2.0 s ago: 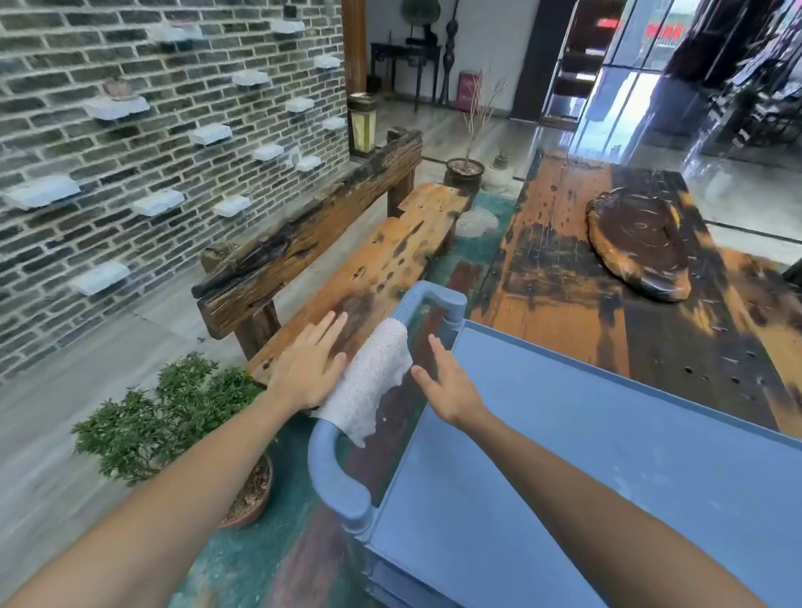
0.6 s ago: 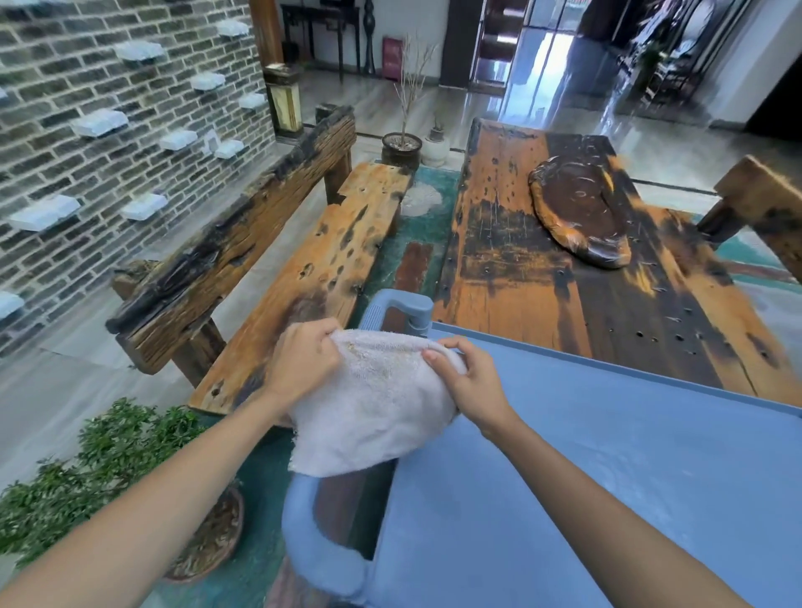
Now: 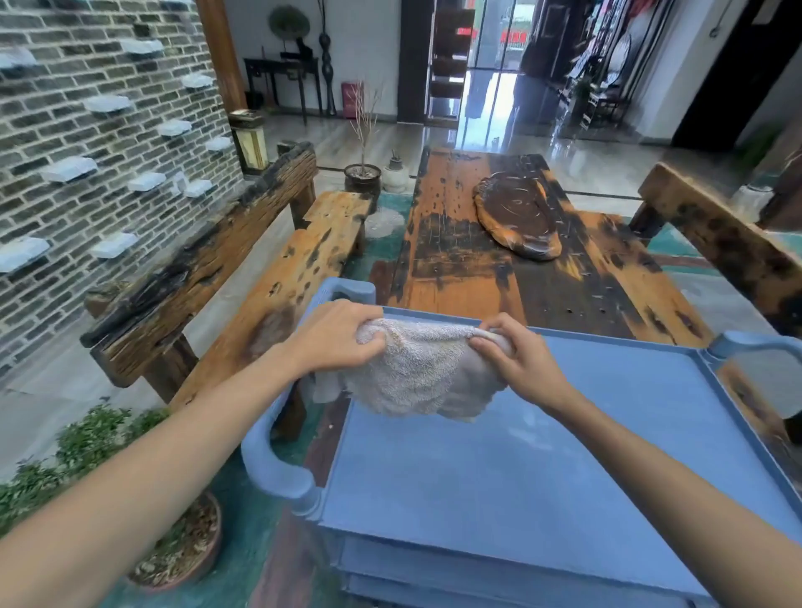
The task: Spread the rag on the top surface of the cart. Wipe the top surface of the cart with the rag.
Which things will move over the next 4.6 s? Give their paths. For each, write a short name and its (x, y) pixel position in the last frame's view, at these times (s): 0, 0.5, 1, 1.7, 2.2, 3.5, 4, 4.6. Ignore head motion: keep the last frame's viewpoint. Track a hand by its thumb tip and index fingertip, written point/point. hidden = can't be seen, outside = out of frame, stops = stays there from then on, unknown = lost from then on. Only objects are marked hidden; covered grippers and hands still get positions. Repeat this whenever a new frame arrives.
white frayed rag: (416, 369) (422, 500) (401, 494) (400, 479) (414, 377) (447, 495) (489, 485) (550, 487)
left hand: (379, 334)/(355, 335) (408, 453)/(370, 450) (371, 393)/(367, 390) (354, 350)/(371, 351) (359, 357)/(375, 359) (422, 401)/(415, 380) (432, 398)/(419, 373) (438, 399)/(424, 377)
right hand: (473, 339)/(477, 340) (492, 465)/(491, 466) (439, 484)/(427, 453) (375, 479)/(356, 457) (388, 374)/(373, 364) (411, 507)/(398, 472) (468, 488)/(463, 455) (536, 489)/(528, 454)

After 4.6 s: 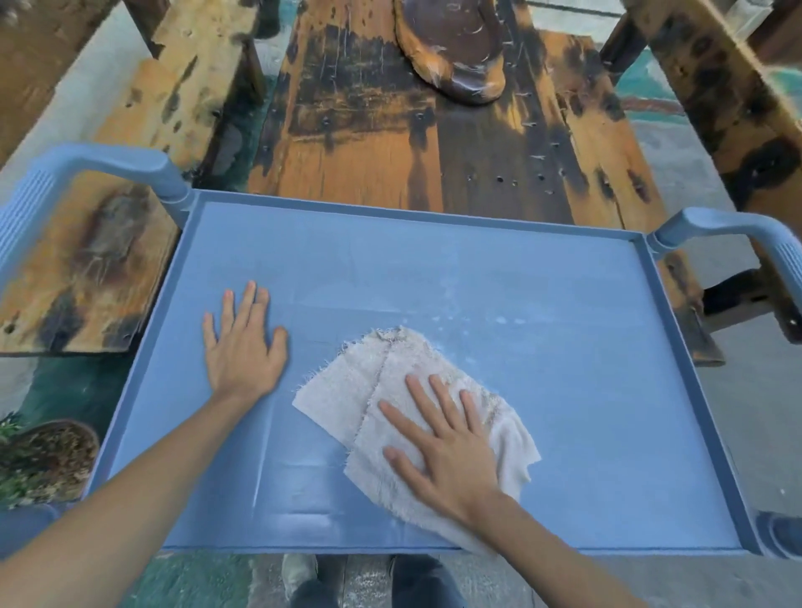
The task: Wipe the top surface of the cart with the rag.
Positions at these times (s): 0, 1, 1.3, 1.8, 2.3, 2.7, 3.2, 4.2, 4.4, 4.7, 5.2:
white frayed rag: (417, 432) (376, 277) (406, 274) (454, 350) (344, 465) (355, 414) (396, 270) (447, 473) (448, 474) (453, 469) (497, 306)
left hand: (276, 329)/(260, 295) (295, 326)/(260, 289) (287, 322)/(256, 286) (289, 325)/(255, 290) (272, 325)/(253, 290) (272, 327)/(255, 291) (274, 325)/(259, 289) (279, 322)/(264, 289) (358, 321)/(348, 287) (420, 308)/(417, 279) (411, 307)/(415, 278)
right hand: (393, 445)/(390, 399) (333, 272)/(323, 244) (369, 259)/(368, 232) (413, 346)/(428, 310) (287, 500)/(270, 465) (330, 419)/(307, 392) (367, 260)/(353, 239) (441, 515)/(411, 482) (441, 514)/(413, 479) (456, 504)/(428, 467) (482, 317)/(459, 290)

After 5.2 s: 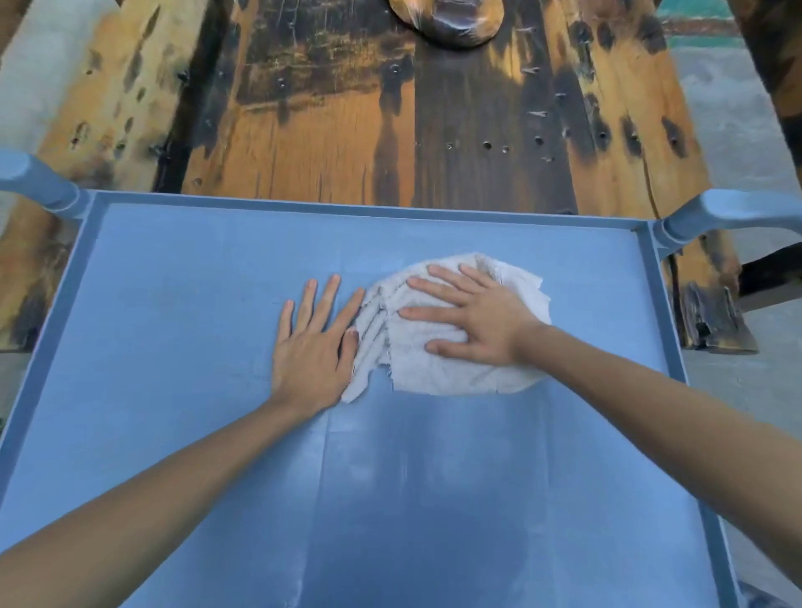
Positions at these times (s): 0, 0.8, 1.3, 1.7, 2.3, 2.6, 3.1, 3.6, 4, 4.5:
white frayed rag: (449, 326) (481, 424) (510, 510) (535, 440) (549, 277) (566, 281) (606, 421) (629, 533) (632, 506) (606, 313)
left hand: (344, 329)/(353, 292) (350, 329)/(357, 292) (410, 326)/(405, 296) (439, 318)/(429, 285) (440, 316)/(432, 281) (439, 317)/(432, 280) (441, 320)/(431, 282) (438, 339)/(430, 297) (445, 329)/(438, 289) (452, 320)/(441, 280)
right hand: (430, 339)/(404, 305) (463, 457)/(445, 412) (499, 549)/(483, 495) (528, 456)/(514, 405) (540, 286)/(516, 255) (560, 275)/(559, 243) (602, 425)/(628, 390) (614, 527)/(656, 502) (618, 490)/(659, 457) (593, 283)/(635, 262)

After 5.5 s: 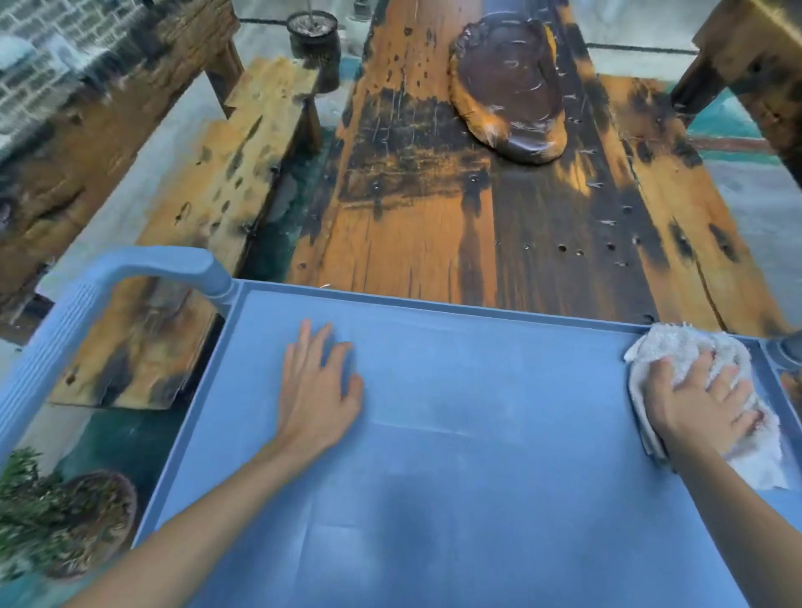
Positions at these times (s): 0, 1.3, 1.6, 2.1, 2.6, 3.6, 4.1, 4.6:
white frayed rag: (702, 399) (251, 525) (311, 534) (651, 465) outside outside outside outside
left hand: (350, 378)/(344, 351) (235, 371)/(218, 339) (252, 379)/(215, 343) (557, 445)/(551, 399) (727, 586)/(724, 520) (406, 599)/(432, 570) outside outside
right hand: (666, 364)/(709, 360) (198, 568)/(204, 512) (303, 572)/(293, 513) (616, 465)/(622, 416) outside outside outside outside

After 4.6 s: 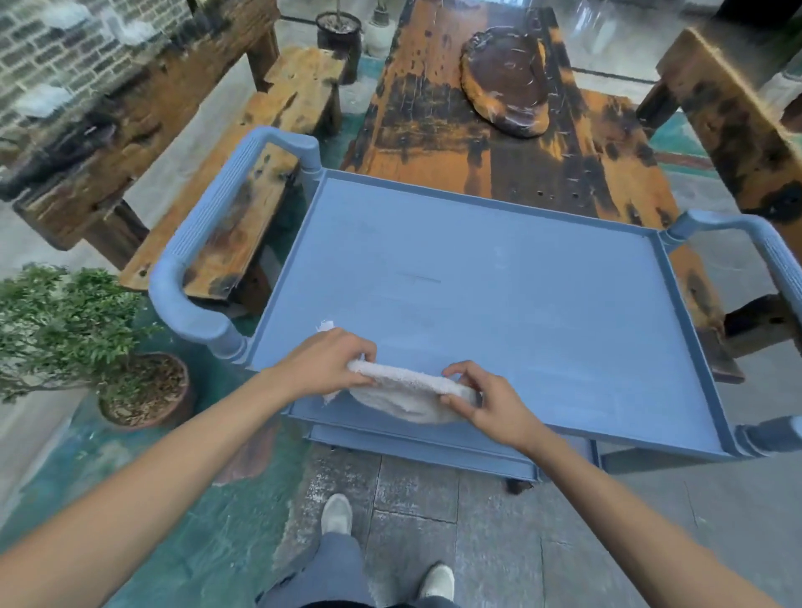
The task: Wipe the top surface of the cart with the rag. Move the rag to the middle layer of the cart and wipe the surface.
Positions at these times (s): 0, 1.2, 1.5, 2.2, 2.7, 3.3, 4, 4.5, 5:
white frayed rag: (406, 392) (386, 430) (379, 414) (343, 418) (335, 406) (356, 342) (360, 299) (366, 291) (363, 353)
left hand: (375, 380)/(363, 373) (362, 410)/(329, 410) (339, 376)/(330, 382) (308, 340)/(317, 342) (309, 339)/(326, 352) (319, 343)/(315, 333) (337, 364)/(315, 337) (335, 361)/(314, 337) (331, 356)/(316, 336)
right hand: (444, 400)/(446, 385) (420, 398)/(413, 399) (404, 379)/(402, 370) (324, 423)/(307, 418) (316, 404)/(301, 396) (333, 342)/(320, 335) (341, 297)/(335, 282) (348, 286)/(343, 274) (343, 359)/(330, 341)

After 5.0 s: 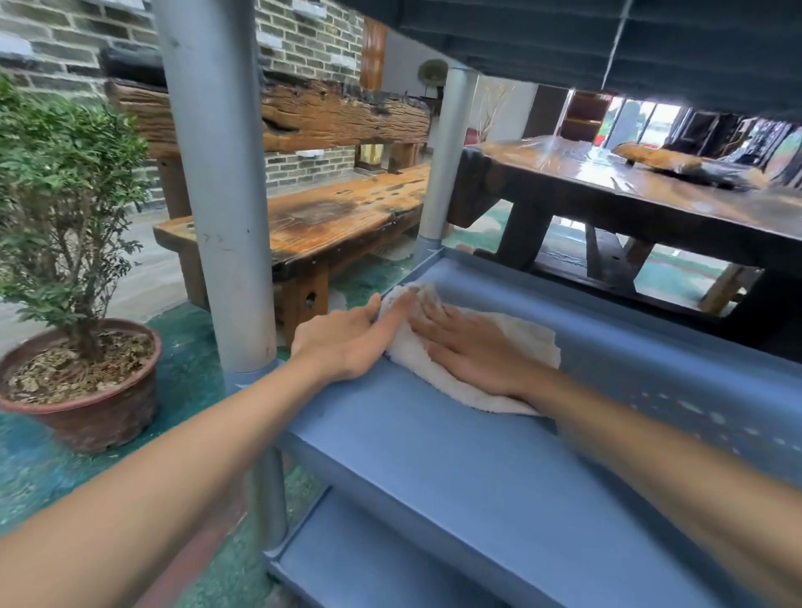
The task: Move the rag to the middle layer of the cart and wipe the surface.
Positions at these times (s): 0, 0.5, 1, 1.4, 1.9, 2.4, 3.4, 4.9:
white frayed rag: (470, 349) (440, 469) (480, 359) (513, 314) (526, 328) (495, 439) (560, 372) (719, 589)
left hand: (413, 293)/(386, 286) (403, 325)/(381, 293) (387, 322)/(382, 291) (392, 333)/(380, 292) (388, 329)/(387, 284) (391, 326)/(387, 285) (396, 328)/(386, 283) (565, 391)/(562, 377)
right hand: (426, 341)/(406, 310) (384, 483)/(345, 448) (448, 336)/(429, 308) (493, 289)/(488, 273) (506, 312)/(494, 295) (451, 446)/(417, 405) (552, 352)/(532, 326) outside/(645, 563)

